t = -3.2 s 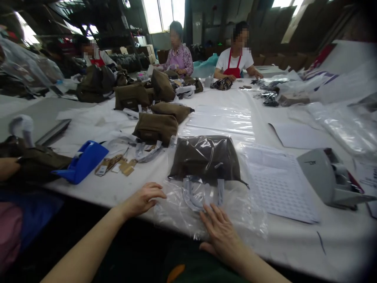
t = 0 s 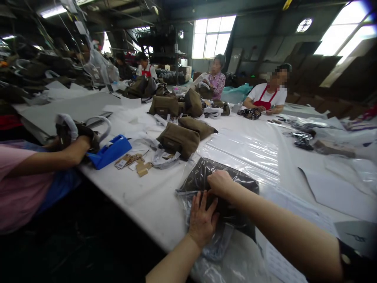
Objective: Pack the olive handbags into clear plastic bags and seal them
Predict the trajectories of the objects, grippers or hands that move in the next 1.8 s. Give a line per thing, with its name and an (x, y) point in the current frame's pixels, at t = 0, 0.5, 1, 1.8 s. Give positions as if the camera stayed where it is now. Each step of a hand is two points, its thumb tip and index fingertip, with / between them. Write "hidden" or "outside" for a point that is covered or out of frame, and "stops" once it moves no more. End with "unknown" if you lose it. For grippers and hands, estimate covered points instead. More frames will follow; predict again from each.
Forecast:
olive handbag in clear plastic bag: (223, 193) (226, 194) (228, 198) (229, 222)
left hand: (216, 214)/(218, 200) (213, 207)/(216, 193) (197, 255)/(205, 250) (179, 235)/(183, 238)
right hand: (208, 189)/(212, 184) (266, 269)/(247, 271) (257, 279)/(254, 271) (248, 267)/outside

